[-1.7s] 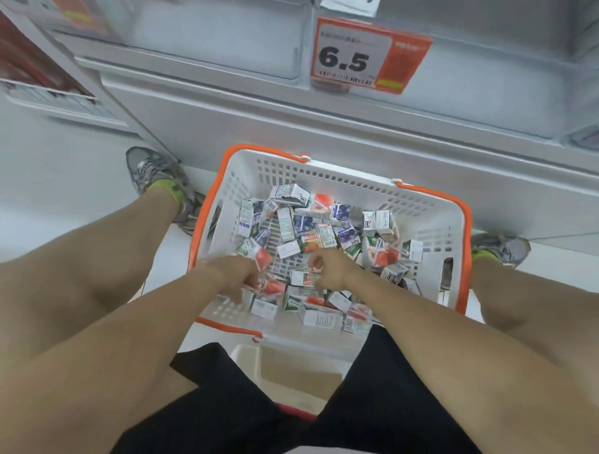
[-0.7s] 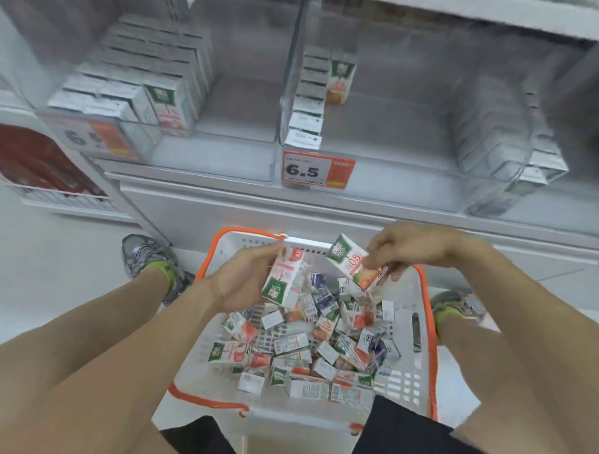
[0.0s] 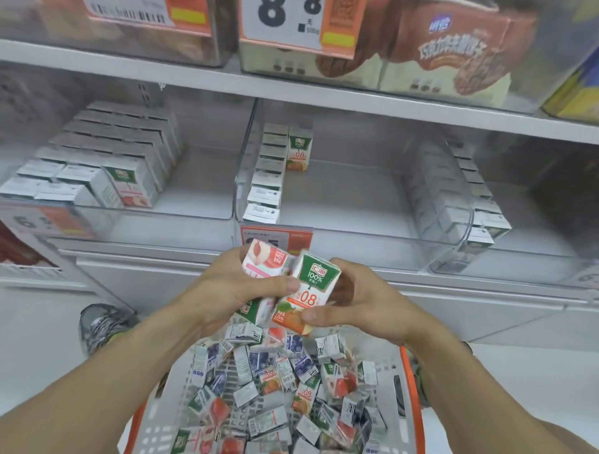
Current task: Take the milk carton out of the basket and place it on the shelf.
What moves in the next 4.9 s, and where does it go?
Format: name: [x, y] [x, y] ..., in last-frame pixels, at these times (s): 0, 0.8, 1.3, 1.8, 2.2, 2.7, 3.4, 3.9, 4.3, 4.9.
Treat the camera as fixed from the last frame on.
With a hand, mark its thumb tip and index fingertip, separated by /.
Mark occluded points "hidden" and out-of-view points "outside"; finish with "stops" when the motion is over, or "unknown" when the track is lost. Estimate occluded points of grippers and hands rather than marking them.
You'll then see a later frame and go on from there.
orange juice carton: [307, 292] [313, 157] [301, 159] stops
pink peach juice carton: [262, 279] [232, 250] [197, 222] [135, 197] [101, 158] [114, 188] [120, 192] stops
pink peach juice carton with straw: [275, 337] [275, 337] [275, 337] [275, 337] [275, 337] [275, 337] [275, 337] [275, 337] [275, 337] [253, 368]
left hand: [297, 299]/[290, 269] [238, 234]/[241, 230] [195, 208]/[208, 202] [111, 181]/[142, 170] [60, 181]/[38, 156] [96, 221]/[79, 201] [233, 349]/[227, 338] [253, 355]/[237, 349] [254, 360]/[254, 349] [247, 365]/[235, 361]
right hand: [306, 320]/[304, 287] [312, 163]/[326, 148] [306, 154]/[321, 136] [148, 239]/[177, 198] [119, 178]/[132, 139] [112, 192]/[113, 178] [273, 334]/[273, 326] [273, 367]/[280, 330] [265, 361]/[273, 339] [296, 362]/[298, 336]

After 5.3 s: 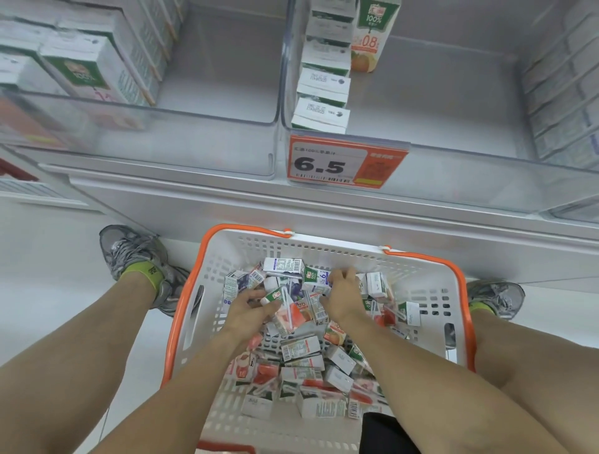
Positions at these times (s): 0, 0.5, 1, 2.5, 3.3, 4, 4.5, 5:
pink peach juice carton with straw: [285, 311] [278, 314] [155, 231] [11, 25] [82, 89] [85, 104] stops
blueberry juice carton: [316, 279] [319, 295] [291, 273] [308, 176] [318, 218] outside outside outside
left hand: [280, 306]/[269, 297] [272, 317]/[271, 296] [146, 220]/[168, 188] outside [69, 34]/outside outside outside [598, 230]/outside
right hand: [325, 297]/[330, 277] [319, 317]/[336, 299] [292, 293]/[266, 259] [305, 171]/[297, 113] [317, 239]/[307, 146] outside outside outside

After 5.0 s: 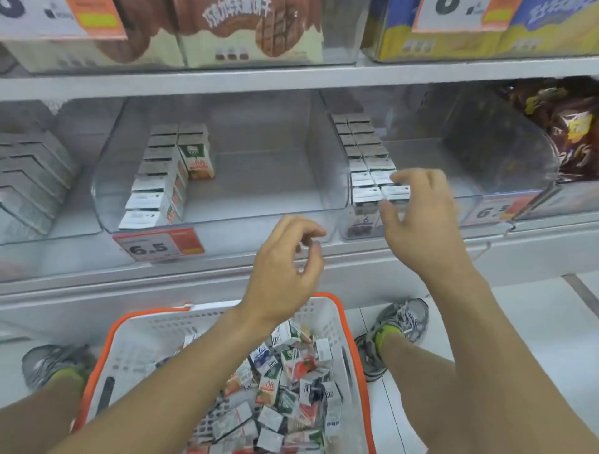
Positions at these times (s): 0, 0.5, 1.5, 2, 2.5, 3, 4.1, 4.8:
orange juice carton: hidden [229, 397] [232, 385] [157, 300] [165, 274] [168, 278] [178, 331] [193, 204]
orange juice carton: hidden hidden [286, 366] [238, 318] [226, 246] [214, 280] [213, 345] [200, 231]
left hand: [312, 244]/[322, 234] [226, 406]/[226, 402] [236, 400]/[238, 399] [149, 339]/[180, 302] [174, 296]/[192, 276] [139, 253]/[196, 258] [188, 356]/[216, 321] [103, 226]/[53, 190]
right hand: [385, 200]/[392, 177] [287, 358]/[285, 346] [287, 360]/[291, 343] [245, 328]/[235, 285] [224, 249]/[211, 234] [219, 294]/[218, 253] [215, 340]/[190, 291] [201, 251]/[212, 206]

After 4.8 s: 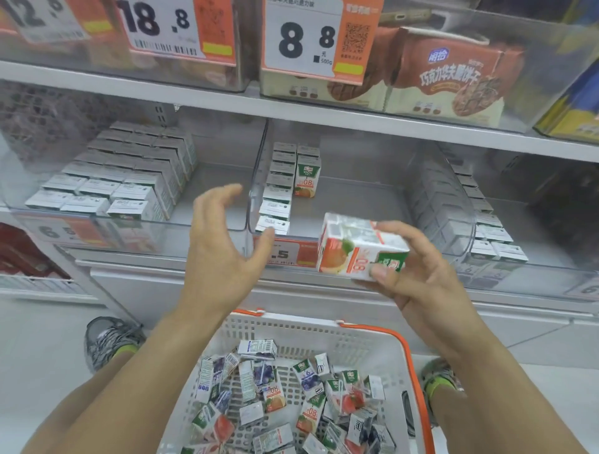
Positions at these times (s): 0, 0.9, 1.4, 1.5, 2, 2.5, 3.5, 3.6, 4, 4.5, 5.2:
orange juice carton: [360, 227] [303, 175] [308, 172] stops
orange juice carton: [363, 253] [304, 202] [307, 197] [307, 198] stops
orange juice carton: hidden hidden hidden hidden hidden hidden [309, 435] [306, 417] [319, 326] [281, 329] [257, 302]
pink peach juice carton: hidden hidden hidden hidden hidden hidden outside [362, 452] [407, 363] [352, 290] [315, 267]
left hand: [272, 229]/[240, 190] [280, 244]/[252, 178] [288, 241]/[253, 179] [288, 241]/[253, 180] [312, 285]/[315, 277] [332, 419]/[330, 414] [325, 449]/[312, 426] [321, 436]/[308, 408] [322, 304]/[319, 314] [312, 292]/[310, 310] [287, 277]/[287, 277]
right hand: [372, 272]/[372, 232] [308, 211]/[293, 166] [306, 207]/[328, 158] [304, 210]/[328, 164] [340, 314]/[339, 308] outside/[368, 434] outside outside/[372, 447] [415, 372]/[385, 328] [361, 272]/[345, 279] [325, 273]/[324, 260]

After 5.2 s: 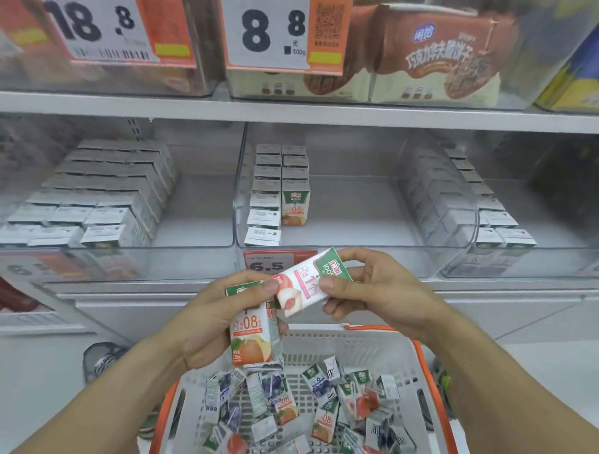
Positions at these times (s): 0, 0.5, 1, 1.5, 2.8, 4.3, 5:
orange juice carton: [253, 326] [144, 322] [125, 333] [129, 315] [299, 214] stops
pink peach juice carton: [312, 281] [199, 226] [187, 166] [175, 166] [182, 166] stops
blueberry juice carton: hidden hidden hidden hidden hidden [272, 431] [248, 348]
blueberry juice carton: hidden hidden hidden hidden hidden [373, 434] [332, 309]
left hand: [282, 296]/[283, 292] [139, 281]/[154, 275] [125, 308]/[124, 297] [136, 292]/[132, 278] [263, 265]/[241, 258] [271, 422]/[270, 408] [243, 315]/[251, 332]
right hand: [324, 286]/[321, 268] [200, 240]/[221, 208] [182, 159]/[184, 145] [176, 172]/[175, 149] [301, 217]/[306, 194] [397, 436]/[360, 416] [330, 314]/[344, 295]

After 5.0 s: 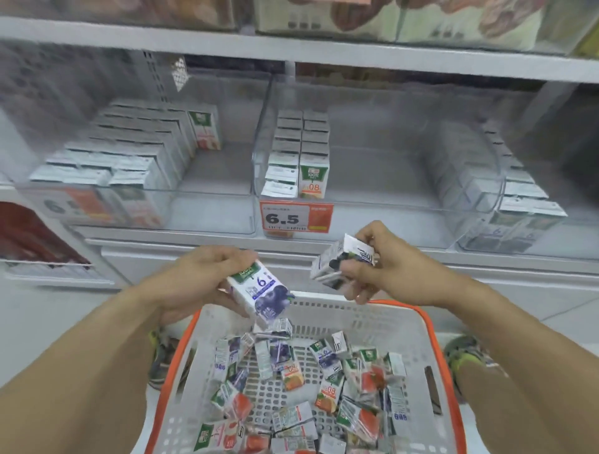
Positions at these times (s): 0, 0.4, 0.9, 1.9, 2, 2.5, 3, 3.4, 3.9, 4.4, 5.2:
blueberry juice carton: [259, 291] [275, 280] [280, 285] [313, 318] [314, 296] [404, 291] [563, 256] outside outside [527, 131] [509, 131]
blueberry juice carton: [343, 263] [334, 239] [305, 252] [335, 309] [343, 294] [428, 309] [562, 280] outside outside [517, 152] [508, 148]
left hand: [256, 258]/[262, 279] [272, 254]/[281, 261] [272, 213]/[306, 240] [341, 301]/[315, 244] [346, 286]/[311, 241] [456, 337]/[407, 273] outside/[569, 221] [545, 227]/[509, 140] [529, 232]/[508, 143] [533, 232]/[522, 137] [539, 230]/[526, 135]
right hand: [341, 267]/[356, 251] [343, 279]/[359, 235] [321, 300]/[327, 253] [335, 324]/[305, 278] [346, 313]/[316, 267] [436, 342]/[415, 267] [562, 306]/[548, 241] outside [589, 174]/outside [504, 166]/[525, 114] [512, 162]/[520, 145]

